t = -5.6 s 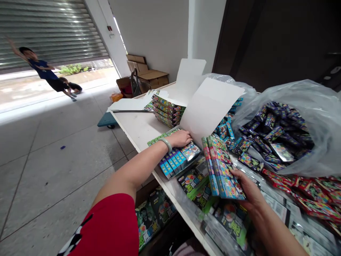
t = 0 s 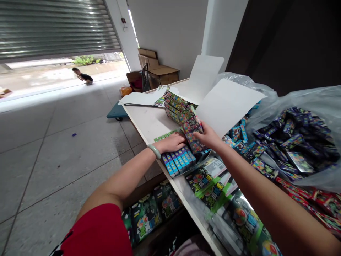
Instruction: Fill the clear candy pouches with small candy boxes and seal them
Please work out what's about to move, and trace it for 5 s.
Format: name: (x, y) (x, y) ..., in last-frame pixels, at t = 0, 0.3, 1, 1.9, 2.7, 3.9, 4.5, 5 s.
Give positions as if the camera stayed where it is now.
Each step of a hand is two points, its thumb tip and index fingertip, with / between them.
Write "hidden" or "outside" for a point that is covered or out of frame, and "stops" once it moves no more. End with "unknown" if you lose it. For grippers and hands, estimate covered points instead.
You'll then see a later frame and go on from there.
bunch of colorful small candy boxes: (193, 131) (194, 134) (195, 141) stops
left hand: (186, 146)/(187, 146) (185, 144)/(185, 144) (182, 131)/(183, 128) (176, 135)/(175, 130) (184, 150)/(184, 149) (183, 150)/(188, 146) (171, 175)/(176, 171) (180, 175)/(178, 176)

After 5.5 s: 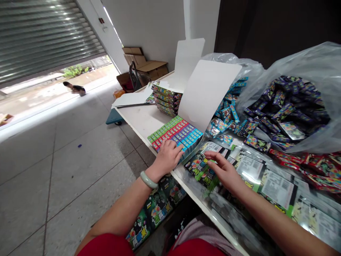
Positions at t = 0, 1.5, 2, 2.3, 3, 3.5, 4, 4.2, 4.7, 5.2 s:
green printed candy display box: (176, 141) (167, 143) (171, 145) (168, 141) (177, 137) (176, 137) (173, 136) (174, 135) stops
right hand: (207, 161)/(204, 155) (186, 152)/(184, 138) (187, 148)/(195, 137) (178, 146)/(182, 137) (195, 129)/(194, 126) (191, 155)/(185, 139) (186, 138)/(183, 130) (189, 143)/(184, 130) (195, 147)/(190, 138) (199, 147)/(190, 140)

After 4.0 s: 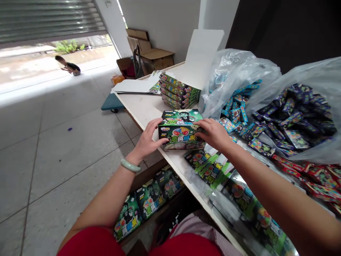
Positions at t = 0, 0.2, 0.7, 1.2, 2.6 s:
left hand: (169, 138)/(164, 121) (169, 139)/(164, 124) (170, 147)/(166, 135) (168, 150)/(169, 142) (174, 149)/(152, 127)
right hand: (194, 133)/(192, 125) (197, 139)/(193, 125) (201, 144)/(197, 134) (204, 144)/(197, 136) (205, 127)/(204, 120)

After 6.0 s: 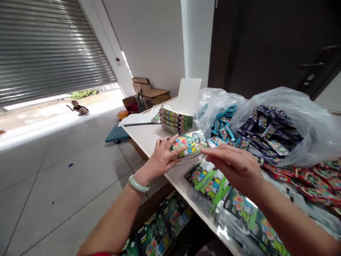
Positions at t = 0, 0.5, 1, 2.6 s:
green printed candy display box: (188, 146) (183, 145) (183, 147) (178, 174)
left hand: (181, 158)/(188, 147) (180, 159)/(186, 151) (181, 159)/(184, 144) (156, 179)/(168, 177)
right hand: (211, 161)/(200, 153) (185, 145)/(186, 139) (188, 147)/(189, 146) (196, 186)/(193, 165)

